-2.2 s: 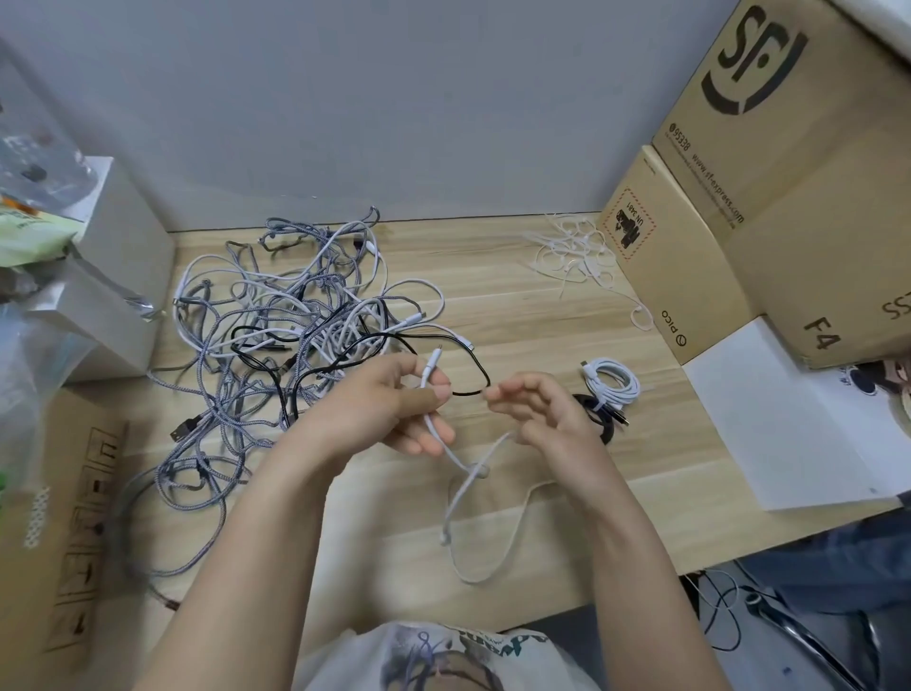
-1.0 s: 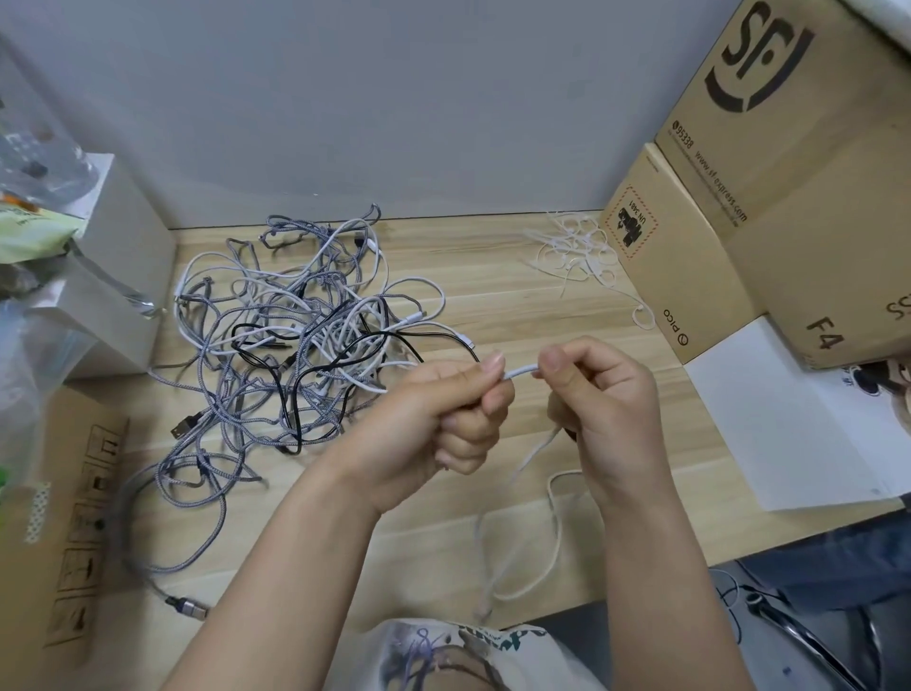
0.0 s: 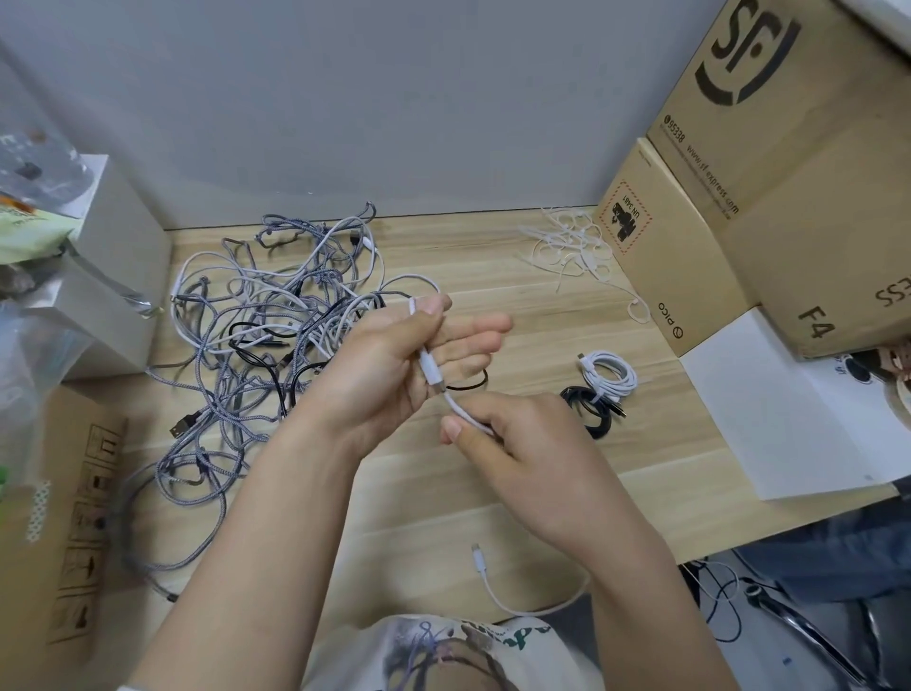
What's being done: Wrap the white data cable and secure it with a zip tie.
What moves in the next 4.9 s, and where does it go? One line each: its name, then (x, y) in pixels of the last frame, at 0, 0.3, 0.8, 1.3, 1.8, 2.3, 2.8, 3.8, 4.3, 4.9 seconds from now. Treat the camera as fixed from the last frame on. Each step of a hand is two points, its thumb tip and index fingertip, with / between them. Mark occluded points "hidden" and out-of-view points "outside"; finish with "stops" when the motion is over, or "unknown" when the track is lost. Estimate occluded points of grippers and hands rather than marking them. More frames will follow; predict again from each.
white data cable: (458, 410) (486, 419) (519, 386) (506, 390) (489, 383) (512, 374) (457, 357) (488, 369) (450, 328) (495, 372)
left hand: (450, 300)/(469, 308) (504, 365)/(508, 425) (513, 342)/(536, 458) (512, 334)/(460, 405) (507, 311)/(466, 388) (528, 336)/(511, 396) (488, 305)/(500, 286) (492, 326)/(505, 399) (469, 291)/(500, 266) (507, 340)/(521, 392)
right hand: (441, 416)/(454, 446) (455, 432)/(466, 400) (482, 390)/(496, 359) (482, 369)/(506, 388) (491, 347)/(475, 385) (535, 316)/(537, 337) (449, 395)/(445, 416) (510, 345)/(510, 340) (439, 397)/(452, 419) (486, 382)/(501, 375)

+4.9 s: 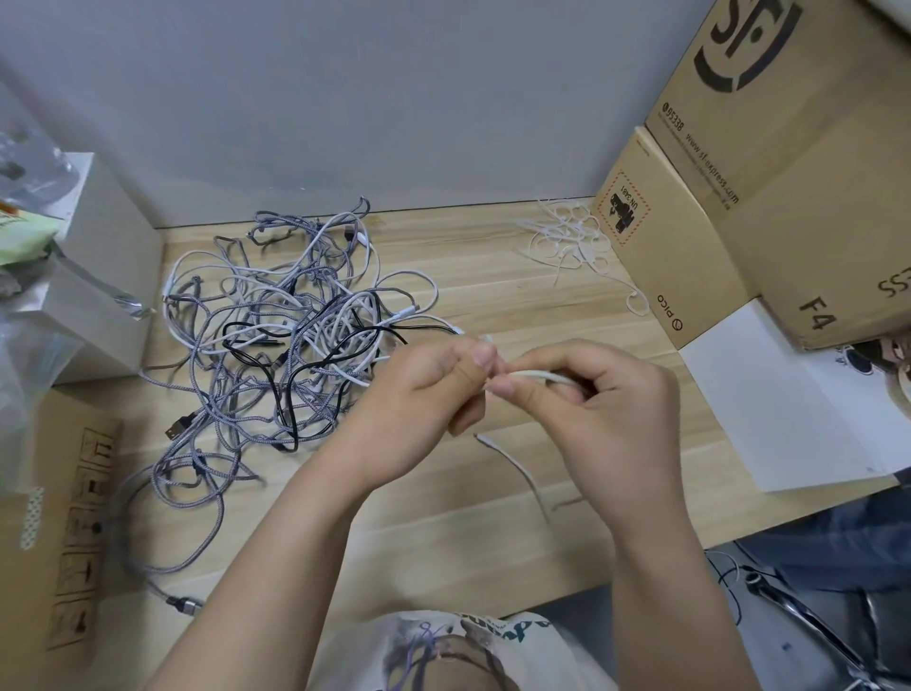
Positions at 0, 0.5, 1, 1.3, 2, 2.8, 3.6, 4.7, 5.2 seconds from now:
white data cable: (491, 373) (498, 365) (429, 315) (475, 344) (435, 352) (457, 337) (483, 382) (500, 272) (464, 287)
white zip tie: (636, 298) (636, 298) (636, 298) (636, 298) (636, 298) (636, 298) (636, 298) (632, 292) (564, 269)
left hand: (503, 340)/(518, 393) (498, 337)/(521, 387) (447, 276)/(479, 256) (497, 338)/(511, 345) (422, 290)/(449, 361) (483, 337)/(497, 324) (529, 325)/(489, 411) (490, 254)/(488, 284) (455, 266)/(456, 302)
right hand: (482, 383)/(497, 376) (517, 332)/(501, 330) (448, 407)/(449, 424) (465, 395)/(466, 392) (533, 339)/(520, 347) (453, 419)/(507, 456) (487, 343)/(483, 404) (601, 315)/(616, 306) (578, 296)/(576, 282)

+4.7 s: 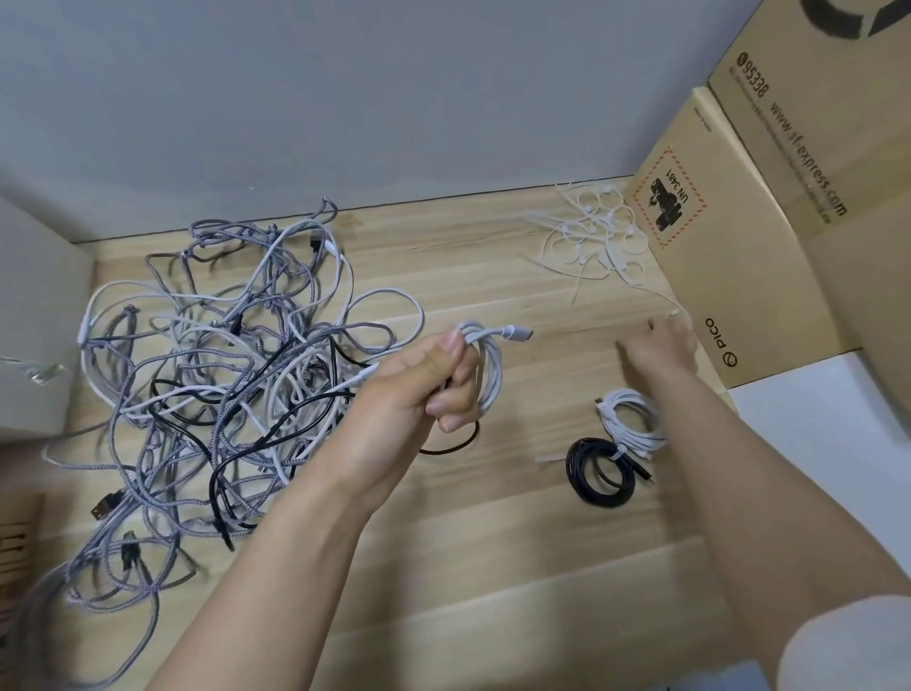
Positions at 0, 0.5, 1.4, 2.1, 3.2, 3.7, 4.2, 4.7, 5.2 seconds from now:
white data cable: (477, 363) (420, 393) (443, 573) (429, 585) (425, 586) (395, 554) (399, 570) (415, 601) (428, 641)
white zip tie: (672, 308) (579, 325) (487, 494) (488, 582) (596, 575) (448, 644) (459, 611) (472, 593) outside
left hand: (463, 333)/(457, 382) (406, 361)/(407, 416) (477, 607)/(451, 662) (461, 631)/(413, 620) (455, 628)/(392, 608) (427, 571)/(393, 580) (430, 588)/(370, 613) (448, 648)/(381, 653) outside/(468, 599)
right hand: (630, 340)/(649, 325) (596, 367)/(593, 358) (454, 542)/(459, 593) outside/(444, 674) (629, 687)/outside (466, 662)/outside (471, 576)/outside (457, 559)/outside (421, 577)/(402, 628)

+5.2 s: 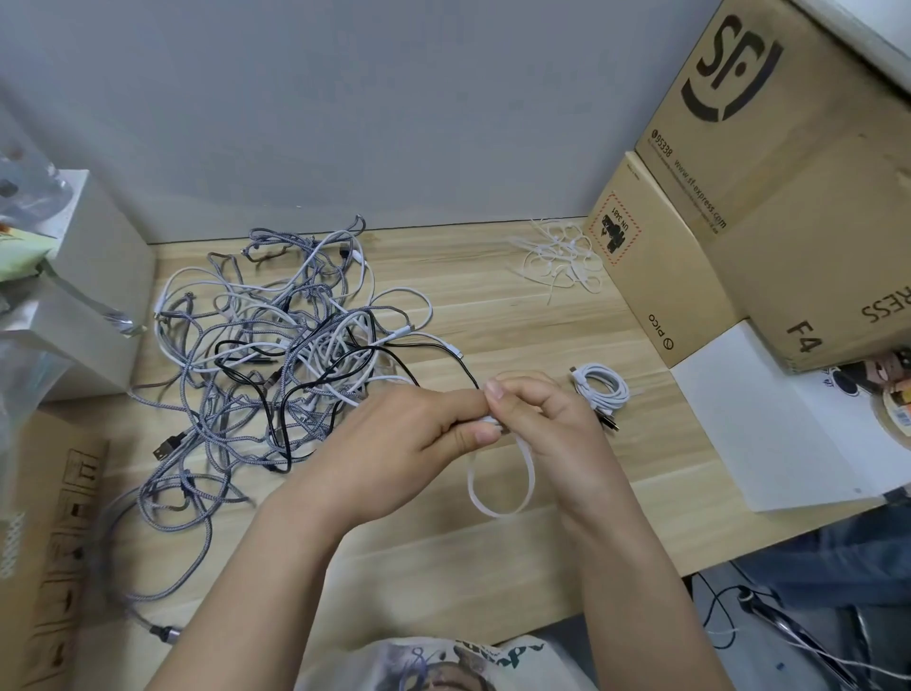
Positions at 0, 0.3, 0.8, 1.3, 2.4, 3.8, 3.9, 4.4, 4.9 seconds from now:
white data cable: (484, 420) (484, 423) (512, 473) (466, 435) (443, 405) (468, 409) (465, 409) (460, 411) (476, 400)
white zip tie: (501, 477) (495, 480) (497, 401) (477, 386) (487, 409) (500, 437) (496, 436) (501, 424) (531, 437)
left hand: (499, 423)/(503, 413) (495, 435)/(487, 426) (535, 498)/(497, 489) (487, 435)/(462, 460) (450, 372)/(480, 405) (536, 471)/(437, 452) (526, 471)/(445, 461) (521, 473)/(455, 464) (483, 437)/(499, 461)
right hand: (478, 385)/(471, 404) (471, 387)/(482, 402) (456, 314)/(463, 325) (491, 260)/(488, 280) (613, 311)/(590, 337) (520, 431)/(543, 447) (514, 430)/(537, 447) (490, 419)/(526, 439) (557, 397)/(587, 414)

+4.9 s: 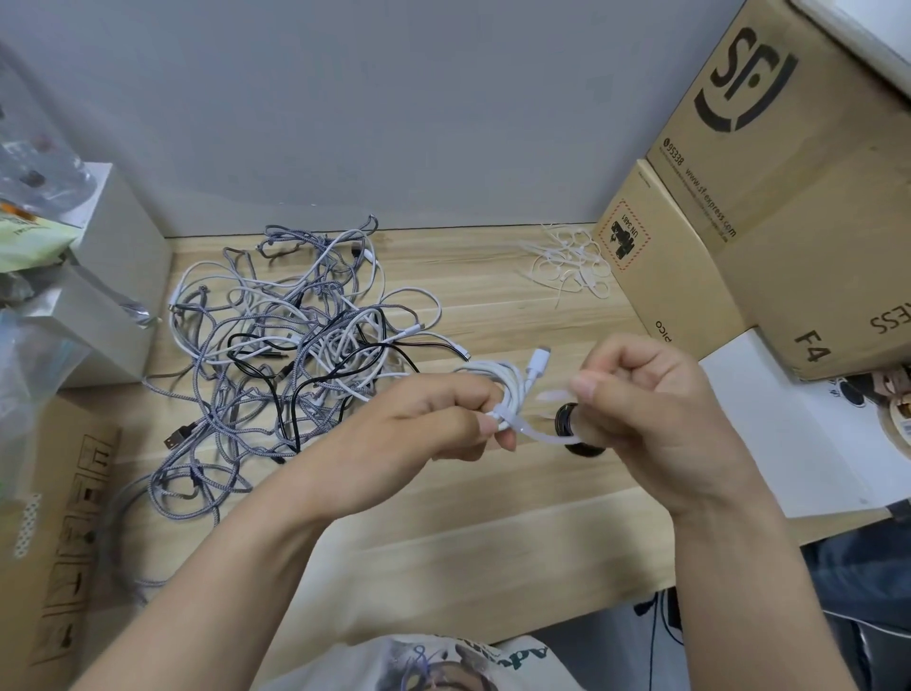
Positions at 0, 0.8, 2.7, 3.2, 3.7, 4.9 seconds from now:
white data cable: (491, 395) (492, 401) (465, 428) (467, 437) (470, 447) (557, 432)
white zip tie: (545, 432) (526, 428) (466, 452) hidden hidden (579, 437)
left hand: (497, 431)/(512, 455) (505, 418)/(520, 457) (509, 475)/(478, 504) unknown
right hand: (572, 393)/(600, 411) (545, 415)/(569, 426) (467, 426)/(483, 445) unknown

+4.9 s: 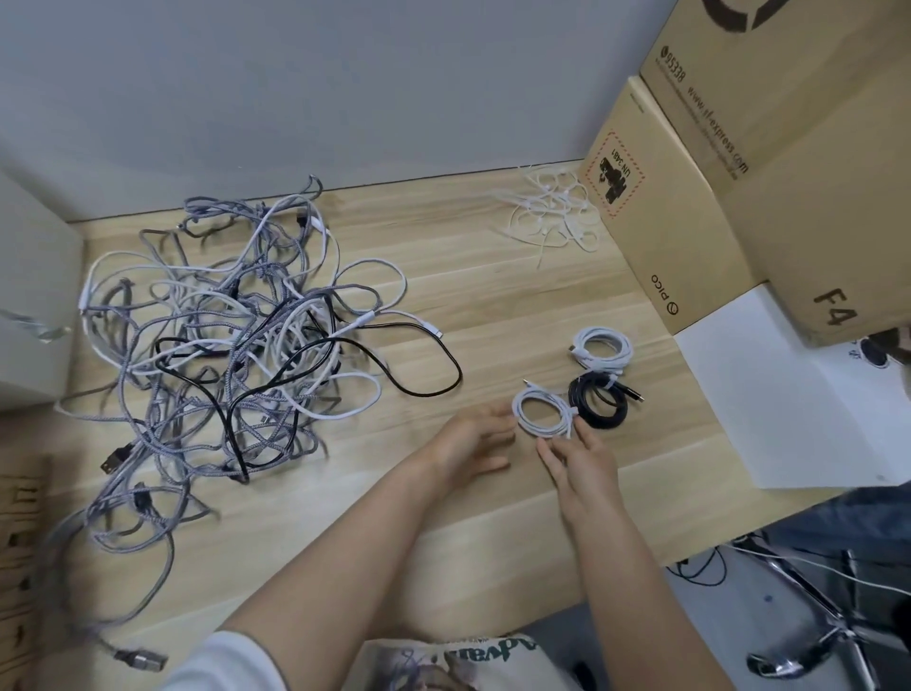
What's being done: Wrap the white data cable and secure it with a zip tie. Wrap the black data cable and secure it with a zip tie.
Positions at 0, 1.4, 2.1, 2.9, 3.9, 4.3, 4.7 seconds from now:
white data cable: (542, 412) hidden hidden (539, 431) hidden hidden hidden
white zip tie: (567, 416) hidden hidden (563, 437) hidden hidden hidden
black data cable: (339, 339) (426, 454) (377, 394) (442, 503) (460, 519) (473, 544) (458, 483)
left hand: (523, 420)/(530, 406) (419, 411)/(440, 406) (224, 260)/(219, 245) (425, 421)/(388, 463) (411, 403)/(440, 480) (430, 418)/(425, 512) (442, 381)/(507, 347)
right hand: (546, 442)/(563, 414) (525, 356)/(478, 465) (477, 403)/(460, 465) (486, 496)/(456, 448) (432, 433)/(429, 476) (444, 406)/(423, 467) (429, 429)/(412, 469)

